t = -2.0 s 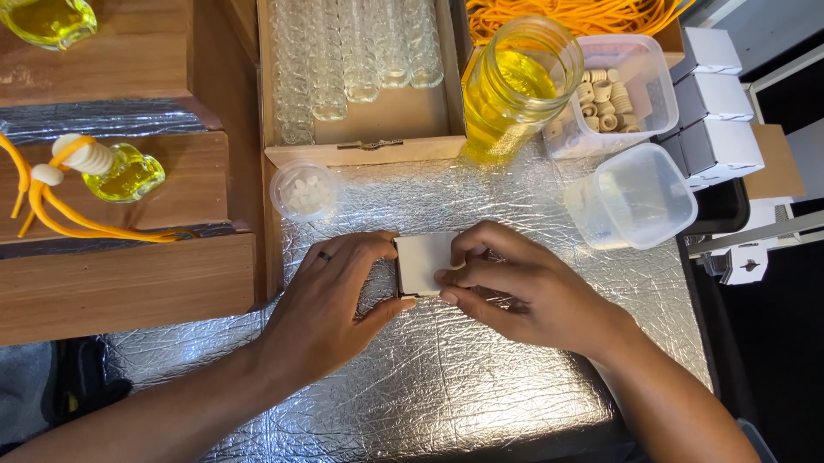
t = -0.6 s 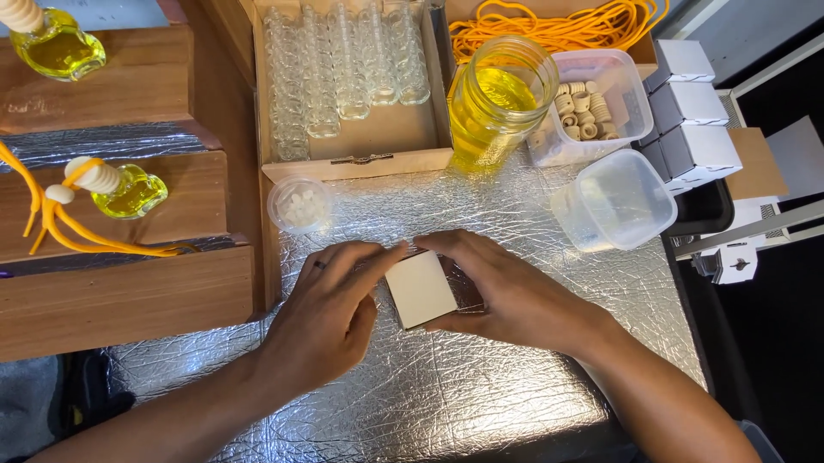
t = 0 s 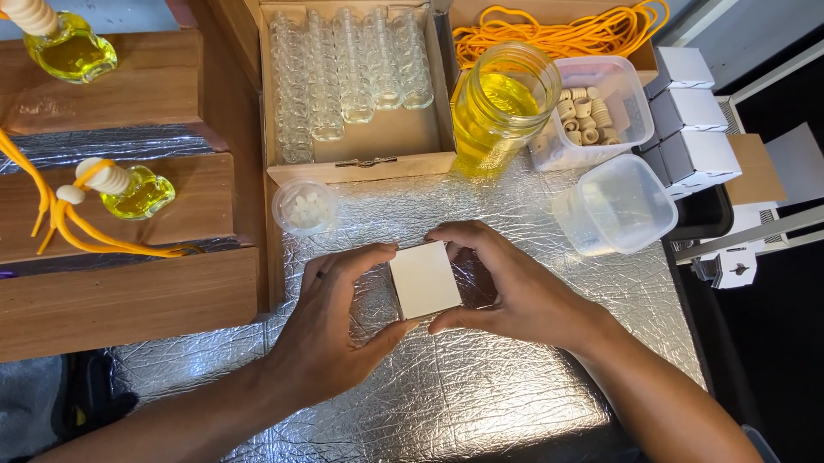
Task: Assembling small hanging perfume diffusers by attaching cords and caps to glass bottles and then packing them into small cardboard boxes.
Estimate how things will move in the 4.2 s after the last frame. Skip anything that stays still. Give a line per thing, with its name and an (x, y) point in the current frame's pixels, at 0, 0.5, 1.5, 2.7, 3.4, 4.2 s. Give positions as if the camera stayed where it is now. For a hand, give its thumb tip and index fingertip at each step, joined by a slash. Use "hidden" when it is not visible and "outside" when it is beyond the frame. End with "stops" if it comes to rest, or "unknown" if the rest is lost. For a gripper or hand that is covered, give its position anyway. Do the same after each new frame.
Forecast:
small white cardboard box: (425, 280) (416, 276) (420, 282) (417, 280) (424, 295) (414, 297)
left hand: (412, 329)/(389, 252) (409, 317)/(385, 261) (413, 332)/(407, 278) (390, 296)/(398, 251) (404, 316)/(389, 264) (398, 310)/(399, 266)
right hand: (437, 336)/(432, 235) (431, 310)/(421, 273) (443, 305)/(433, 273) (413, 350)/(425, 299) (411, 351)/(416, 269) (405, 345)/(411, 283)

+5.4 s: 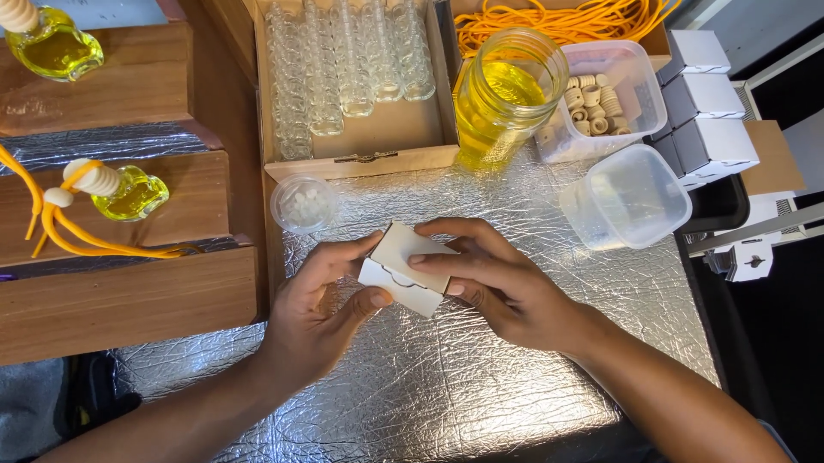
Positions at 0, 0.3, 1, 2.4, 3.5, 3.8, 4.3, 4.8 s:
small white cardboard box: (409, 269) (405, 282) (413, 280) (421, 269) (397, 303) (399, 276) (415, 260) (442, 240)
left hand: (383, 300)/(377, 242) (398, 316)/(383, 263) (412, 335)/(388, 282) (387, 289)/(398, 253) (359, 274)/(397, 239) (370, 264)/(375, 254) (379, 272)/(374, 267) (396, 301)/(409, 278)
right hand: (453, 282)/(421, 264) (452, 290)/(418, 263) (449, 296)/(433, 266) (422, 325)/(434, 274) (417, 335)/(412, 335) (445, 295)/(425, 281) (419, 322)/(419, 224) (439, 285)/(451, 218)

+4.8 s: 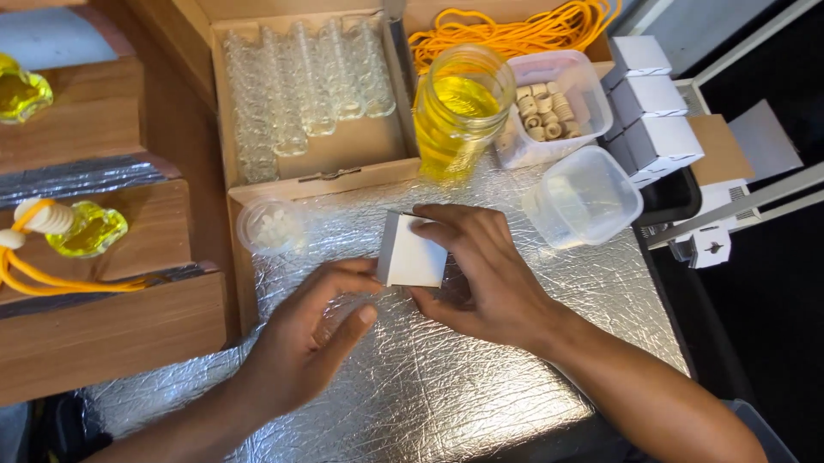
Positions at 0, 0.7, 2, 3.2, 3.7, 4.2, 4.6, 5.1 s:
small white cardboard box: (413, 251) outside (660, 27) (645, 42) (651, 46) stops
left hand: (368, 314)/(381, 291) (393, 348)/(413, 315) (396, 336)/(403, 310) (398, 335)/(405, 310) (392, 333)/(409, 310) (388, 347)/(406, 319) (383, 351)/(399, 323) (383, 350)/(399, 322)
right hand: (411, 295)/(415, 229) outside (645, 19)/(685, 22) (639, 14)/(668, 31) outside outside (306, 142)/(297, 105) (379, 82)/(357, 56)

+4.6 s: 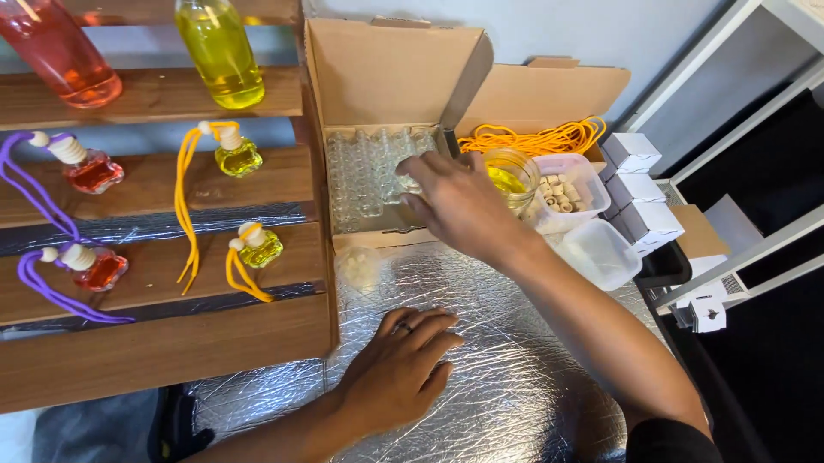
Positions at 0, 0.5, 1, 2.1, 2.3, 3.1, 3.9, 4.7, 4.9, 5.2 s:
small empty clear glass bottle: (437, 178) (437, 174) (437, 170) (445, 301) (457, 272) (449, 283) (442, 288) (465, 281) (472, 265) (492, 235)
dark gray and yellow cloth: (109, 427) (109, 427) (109, 427) (109, 427) (109, 427) (109, 427) (380, 448) (453, 335) (469, 322) (474, 313)
left hand: (449, 363)/(461, 342) (449, 362)/(460, 342) (449, 364)/(459, 343) (428, 312)/(419, 290) (430, 315)/(434, 306) (353, 450)/(351, 420) outside/(382, 457) (422, 322)/(415, 300) (439, 318)/(418, 269) (503, 331)/(484, 310)
right hand: (405, 200)/(402, 176) (441, 167)/(427, 150) (449, 176)/(446, 177) (443, 324)/(437, 276) (453, 297)/(448, 248) (444, 299)/(434, 259) (441, 302)/(430, 265) (472, 306)/(453, 260) (472, 283)/(464, 249) (482, 251)/(489, 207)

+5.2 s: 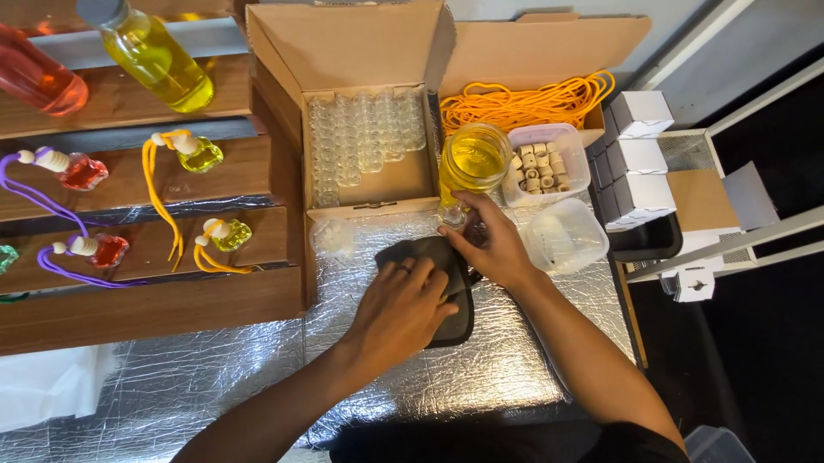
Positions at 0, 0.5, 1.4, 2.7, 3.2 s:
dark gray and yellow cloth: (429, 291) (428, 304) (423, 302) (435, 323) (435, 322)
left hand: (452, 308)/(440, 287) (423, 291)/(425, 296) (443, 318)/(432, 301) (437, 378)/(419, 363) (430, 294)/(426, 275)
right hand: (443, 233)/(453, 191) (440, 234)/(452, 198) (430, 239)/(436, 198) (444, 233)/(458, 194) (445, 232)/(458, 197)

